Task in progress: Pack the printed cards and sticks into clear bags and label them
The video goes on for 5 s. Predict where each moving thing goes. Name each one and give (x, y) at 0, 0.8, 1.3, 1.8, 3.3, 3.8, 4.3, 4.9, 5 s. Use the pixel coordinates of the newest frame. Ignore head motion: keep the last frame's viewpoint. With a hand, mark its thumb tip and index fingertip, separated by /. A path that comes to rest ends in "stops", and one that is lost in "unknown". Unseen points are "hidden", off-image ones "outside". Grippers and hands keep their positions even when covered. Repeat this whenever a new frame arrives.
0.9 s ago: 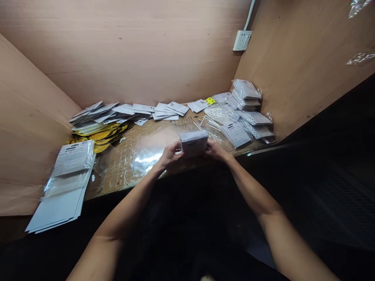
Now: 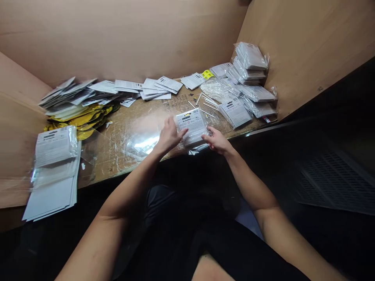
clear bag of printed cards: (192, 128) (195, 118) (195, 119) (197, 132) (189, 109) (215, 63) stops
stack of printed cards: (193, 80) (193, 80) (193, 80) (193, 80) (193, 80) (187, 78) (185, 68) (137, 107) (136, 106)
left hand: (190, 127)/(184, 117) (201, 122)/(197, 110) (198, 122)/(199, 111) (196, 136)/(200, 124) (166, 116)/(167, 120) (142, 104)/(145, 105) (138, 100)/(145, 106) (139, 106)/(137, 104) (139, 105)/(136, 104)
right hand: (201, 135)/(204, 128) (196, 142)/(190, 142) (193, 143)/(192, 145) unknown

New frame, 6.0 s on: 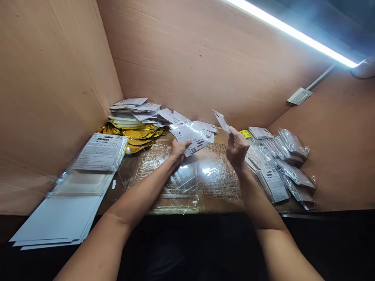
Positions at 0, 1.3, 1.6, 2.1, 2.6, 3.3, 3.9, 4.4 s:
stack of printed cards: (192, 137) (198, 147) (191, 138) (199, 140) (204, 145) (191, 144) (168, 127) (168, 127)
left hand: (191, 141)/(187, 137) (198, 150)/(196, 141) (190, 137)/(187, 134) (198, 143)/(194, 138) (194, 137)/(196, 140) (192, 143)/(187, 135) (162, 122)/(164, 120) (162, 122)/(164, 120)
right hand: (229, 135)/(224, 128) (206, 133)/(211, 137) (230, 123)/(234, 126) (212, 147)/(217, 146) (209, 152)/(210, 147) unknown

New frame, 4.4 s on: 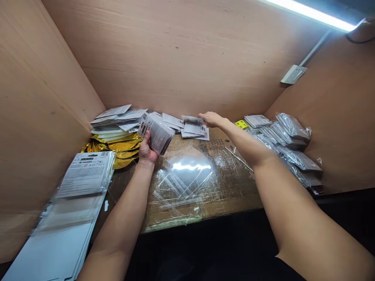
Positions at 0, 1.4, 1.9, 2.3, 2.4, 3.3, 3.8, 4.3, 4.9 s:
stack of printed cards: (156, 133) (157, 132) (159, 137) (177, 147) (171, 141) (171, 134) (171, 137) (245, 171) (253, 189)
white card with gold figure: hidden hidden hidden (204, 136) (204, 136) (204, 136) (214, 128) hidden hidden
left hand: (148, 128)/(151, 126) (147, 129)/(151, 126) (147, 129)/(153, 126) (174, 146)/(171, 137) (167, 141)/(165, 137) (168, 139)/(161, 132) (171, 135)/(166, 132) (245, 183)/(226, 152) (260, 197)/(245, 179)
right hand: (203, 123)/(199, 119) (213, 140)/(206, 137) (221, 132)/(214, 131) (175, 129)/(164, 127) (166, 119)/(165, 118) (188, 118)/(190, 121) (209, 129)/(212, 131) (255, 187)/(254, 167) (254, 203)/(250, 186)

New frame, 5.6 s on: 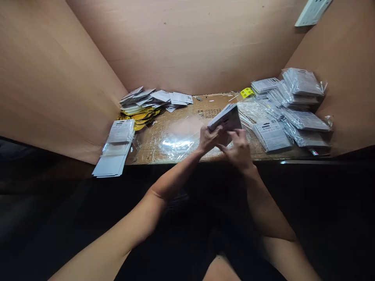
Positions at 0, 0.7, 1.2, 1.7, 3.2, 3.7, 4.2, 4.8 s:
stack of printed cards: (225, 125) (224, 145) (227, 169) (217, 166) (215, 185) (210, 176) (217, 142) (216, 143)
clear plastic bag: hidden hidden (187, 135) (195, 152) (203, 174) (208, 173) (216, 149) (214, 151)
left hand: (225, 123)/(221, 124) (224, 142)/(219, 138) (180, 135)/(177, 132) (201, 148)/(195, 144) (198, 168)/(199, 173) (200, 172)/(200, 178) (211, 135)/(208, 128) (209, 146)/(210, 138)
right hand: (222, 140)/(230, 131) (223, 154)/(229, 145) (227, 177)/(232, 169) (221, 169)/(221, 166) (220, 185)/(215, 183) (214, 180)/(218, 174) (225, 145)/(226, 130) (222, 148)/(225, 143)

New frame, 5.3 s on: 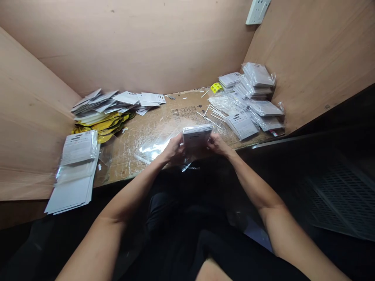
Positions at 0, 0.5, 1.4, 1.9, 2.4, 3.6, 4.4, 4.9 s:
stack of printed cards: (197, 141) (205, 135) (207, 130) (207, 130) (207, 129) (211, 138) (207, 137) (207, 130)
clear plastic bag: (196, 148) (205, 140) (207, 135) (207, 135) (207, 135) (212, 146) (207, 137) (207, 130)
left hand: (190, 144)/(189, 138) (204, 133)/(204, 124) (210, 136)/(208, 121) (209, 136)/(208, 121) (209, 136)/(208, 121) (208, 135)/(211, 132) (199, 141)/(197, 150) (198, 135)/(192, 136)
right hand: (201, 142)/(203, 140) (211, 145)/(215, 135) (207, 150)/(204, 151) (204, 155)/(203, 157) (204, 158)/(204, 161) (244, 186)/(243, 182) (222, 138)/(220, 143) (210, 118)/(212, 125)

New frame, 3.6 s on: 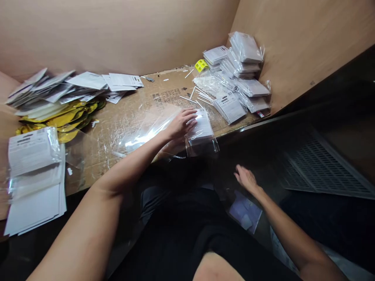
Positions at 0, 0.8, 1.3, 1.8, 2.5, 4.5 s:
stack of printed cards: (199, 126) (194, 125) (195, 118) (176, 71) stops
clear plastic bag: (200, 134) (194, 125) (195, 118) (176, 71) stops
small stack of printed cards: (125, 81) (125, 81) (125, 81) (125, 81) (120, 84) (113, 107)
left hand: (196, 123)/(198, 119) (186, 131)/(185, 140) (184, 124)/(178, 126) (163, 136)/(156, 130) (103, 100)/(116, 108) (103, 109)/(104, 107)
right hand: (232, 170)/(231, 166) (210, 125)/(208, 130) (196, 104)/(199, 112) (179, 99)/(184, 100) (124, 95)/(122, 84) (114, 76)/(122, 75)

